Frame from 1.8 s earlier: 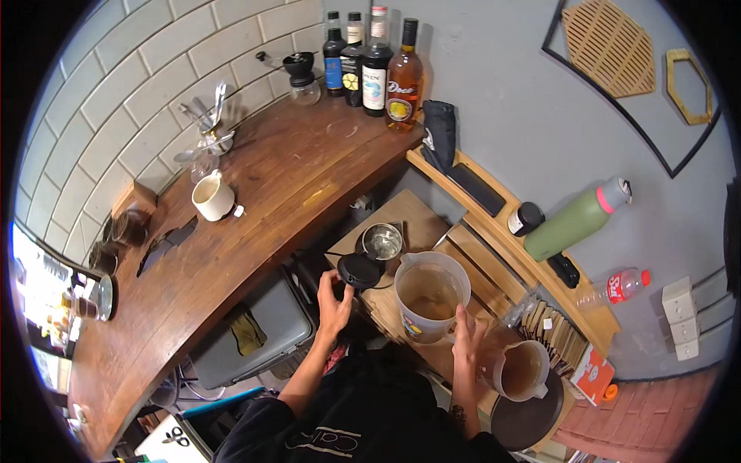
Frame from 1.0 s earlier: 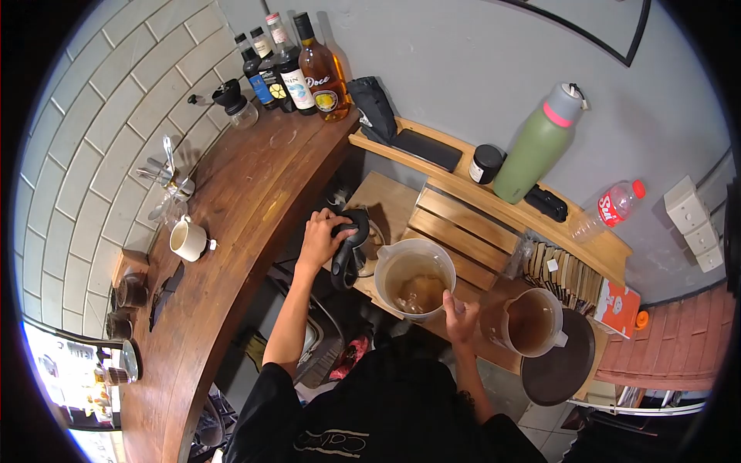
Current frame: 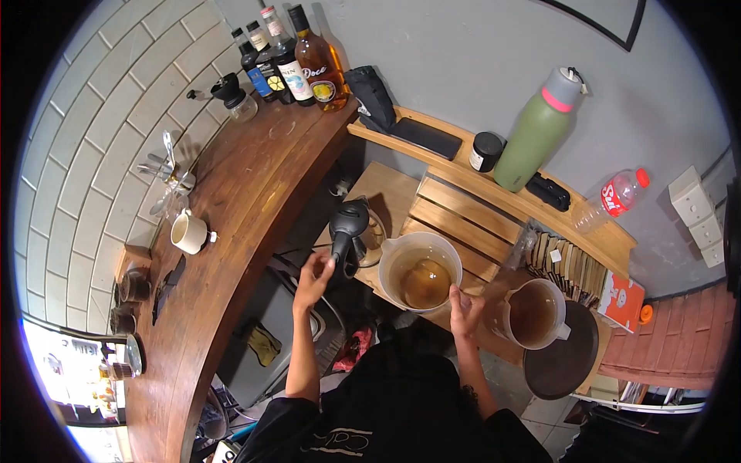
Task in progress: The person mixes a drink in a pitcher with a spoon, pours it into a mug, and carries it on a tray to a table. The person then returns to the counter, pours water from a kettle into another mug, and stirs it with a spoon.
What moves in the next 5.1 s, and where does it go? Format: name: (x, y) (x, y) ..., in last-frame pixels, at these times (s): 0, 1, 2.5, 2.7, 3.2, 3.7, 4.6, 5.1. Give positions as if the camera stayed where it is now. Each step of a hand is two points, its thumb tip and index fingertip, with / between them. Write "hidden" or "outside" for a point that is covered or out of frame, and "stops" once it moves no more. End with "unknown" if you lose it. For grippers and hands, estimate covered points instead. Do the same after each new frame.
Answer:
large translucent plastic measuring jug: (419, 272) (427, 281) (433, 281) (432, 283) (435, 287) (389, 390) outside outside
left hand: (332, 261)/(330, 250) (374, 271)/(356, 274) (387, 270)/(394, 268) (382, 272)/(403, 260) (389, 285)/(406, 277) (350, 419)/(353, 392) outside outside
right hand: (453, 284)/(455, 305) (459, 296)/(469, 317) (475, 292)/(474, 307) (474, 292)/(474, 305) (470, 292)/(468, 283) (424, 365)/(443, 371) outside outside

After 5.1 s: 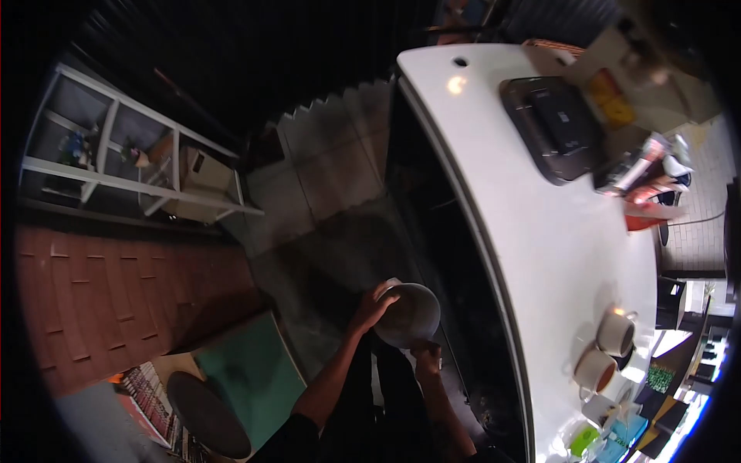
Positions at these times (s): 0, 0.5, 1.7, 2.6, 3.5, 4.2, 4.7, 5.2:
large translucent plastic measuring jug: (406, 315) (440, 269) hidden hidden hidden hidden hidden hidden
white mug with gold handle: (602, 411) (602, 411) (602, 411) (602, 411) (607, 405) (612, 389) stops
left hand: (396, 296)/(400, 286) (389, 286)/(385, 278) (416, 316)/(412, 317) (562, 405)/(583, 380) (591, 393)/(612, 357) (592, 390)/(614, 354) (592, 385)/(616, 350) (614, 383)/(637, 345)
right hand: (416, 347)/(410, 349) (445, 286)/(446, 286) (408, 339)/(410, 335) (547, 456)/(546, 450) (600, 402)/(605, 403) (602, 387)/(613, 387) (598, 384)/(611, 386) (583, 427)/(584, 426)

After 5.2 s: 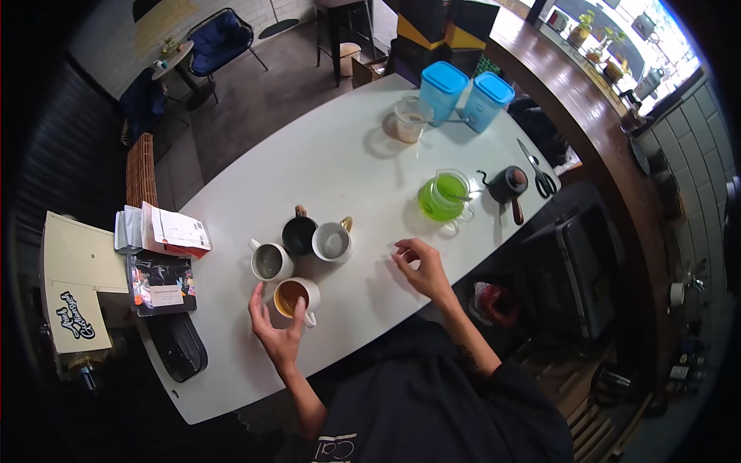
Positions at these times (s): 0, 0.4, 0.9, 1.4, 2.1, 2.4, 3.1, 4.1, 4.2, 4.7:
white mug with gold handle: (332, 242) (332, 242) (332, 242) (332, 243) (354, 239) (378, 231) (394, 228) stops
glass pitcher of green drink: (445, 197) (445, 197) (445, 197) (445, 197) (444, 198) (446, 206) (451, 218) stops
metal spoon: (457, 197) (457, 197) (457, 197) (457, 197) (457, 201) (459, 208) (464, 214) (470, 208) (469, 204) (465, 218)
left hand: (301, 302)/(260, 284) (330, 318)/(328, 304) (358, 313)/(326, 276) (356, 257)/(306, 235) (375, 243)/(338, 224) (398, 239)/(368, 212) (417, 232)/(391, 208) stops
right hand: (394, 257)/(397, 247) (475, 307)/(469, 306) (479, 342)/(474, 338) (480, 238)/(483, 225) (460, 206)/(465, 216) (464, 206)/(465, 222) (470, 210)/(483, 227) (481, 205)/(485, 204) (478, 205)/(481, 201) (470, 216)/(469, 212)

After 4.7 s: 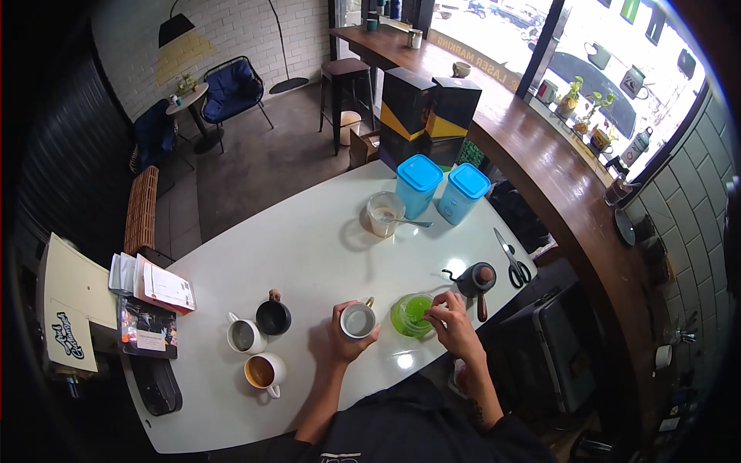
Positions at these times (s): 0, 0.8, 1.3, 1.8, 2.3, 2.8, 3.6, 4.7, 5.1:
white mug with gold handle: (357, 322) (357, 322) (357, 322) (358, 322) (370, 314) (369, 314) hidden (370, 314) (370, 314)
right hand: (427, 318)/(426, 314) (434, 313)/(433, 309) (426, 308)/(426, 303) (439, 304)/(440, 300) (438, 313)/(438, 310) (433, 307)/(435, 303) stops

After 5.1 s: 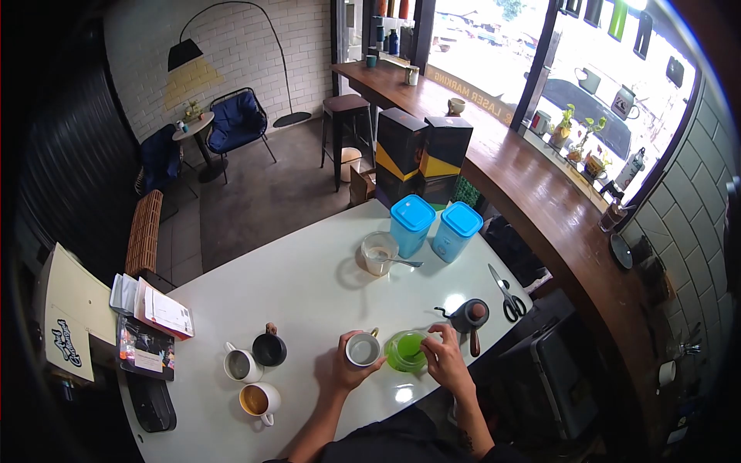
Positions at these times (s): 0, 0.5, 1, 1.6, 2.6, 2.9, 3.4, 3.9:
right hand: (423, 348)/(423, 343) (418, 346)/(417, 341) (422, 344)/(421, 339) (430, 340)/(430, 336) (420, 345)/(422, 342) (429, 345)/(431, 343) (430, 341)/(435, 343) (427, 338)/(435, 353)

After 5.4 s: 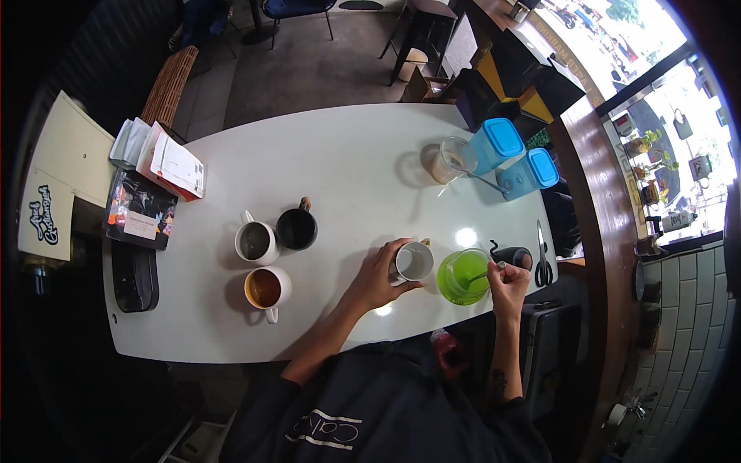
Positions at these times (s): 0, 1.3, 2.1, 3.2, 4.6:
glass pitcher of green drink: (465, 277) (460, 263) (473, 261) stops
metal spoon: (478, 277) (468, 264) (484, 266) stops
right hand: (489, 262)/(495, 284) (470, 249)/(492, 267) (487, 244)/(509, 266) (483, 245)/(507, 267) (479, 249)/(502, 267)

